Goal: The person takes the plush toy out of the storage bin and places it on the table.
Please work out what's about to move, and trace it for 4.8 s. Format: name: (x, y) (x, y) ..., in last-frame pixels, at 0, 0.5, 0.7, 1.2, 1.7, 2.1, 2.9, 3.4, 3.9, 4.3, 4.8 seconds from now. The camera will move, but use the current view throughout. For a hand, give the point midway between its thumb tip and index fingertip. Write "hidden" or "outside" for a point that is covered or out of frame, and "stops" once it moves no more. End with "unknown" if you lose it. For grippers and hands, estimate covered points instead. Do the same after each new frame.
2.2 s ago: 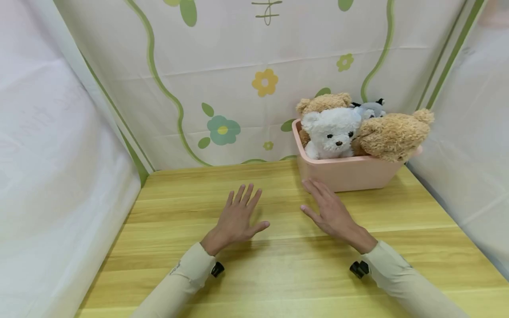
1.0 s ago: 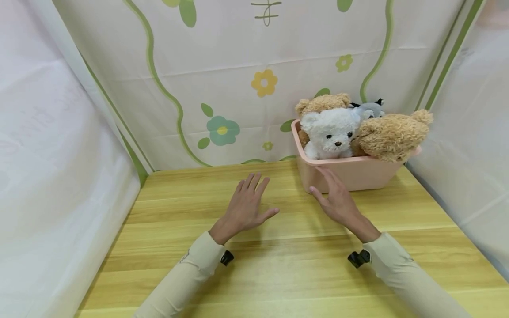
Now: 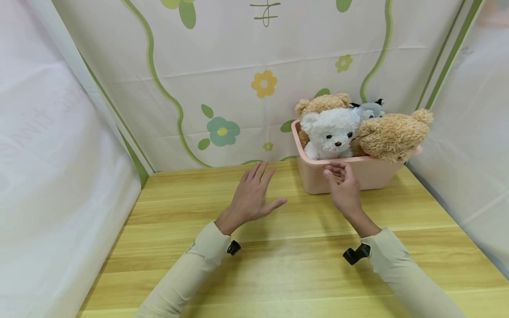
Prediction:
left hand: (281, 183) (285, 177) (286, 175) (289, 169) (298, 160) (306, 148) (320, 132) (330, 125) (334, 118) stops
right hand: (329, 166) (339, 164) (343, 164) (342, 163) stops

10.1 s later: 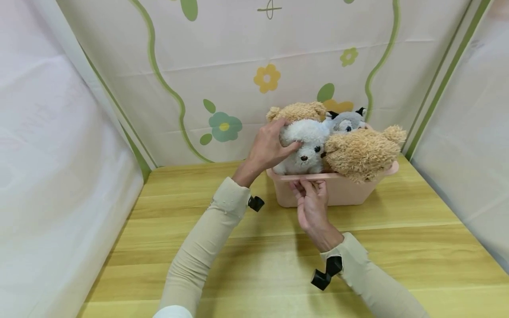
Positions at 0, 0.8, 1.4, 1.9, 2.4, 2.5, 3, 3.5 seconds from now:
white teddy bear: (302, 149) (303, 148) (304, 149) (303, 149) (302, 147) (302, 146) (304, 142) (303, 133)
left hand: (298, 135) (302, 132) (308, 133) (307, 133) (304, 130) (305, 128) (309, 120) (306, 104)

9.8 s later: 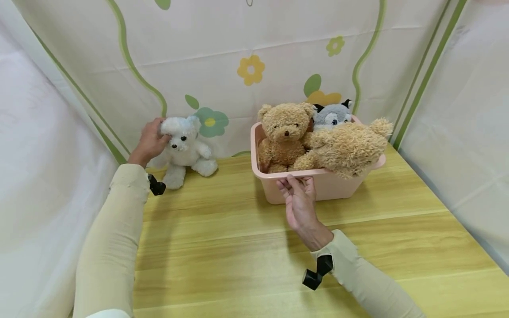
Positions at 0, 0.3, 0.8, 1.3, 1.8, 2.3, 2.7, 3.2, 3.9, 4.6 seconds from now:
white teddy bear: (183, 151) (181, 150) (176, 152) (167, 153) stops
left hand: (166, 127) (164, 121) (166, 122) (178, 112) (214, 102) (246, 106) (261, 105) (277, 106) (286, 107) (290, 117)

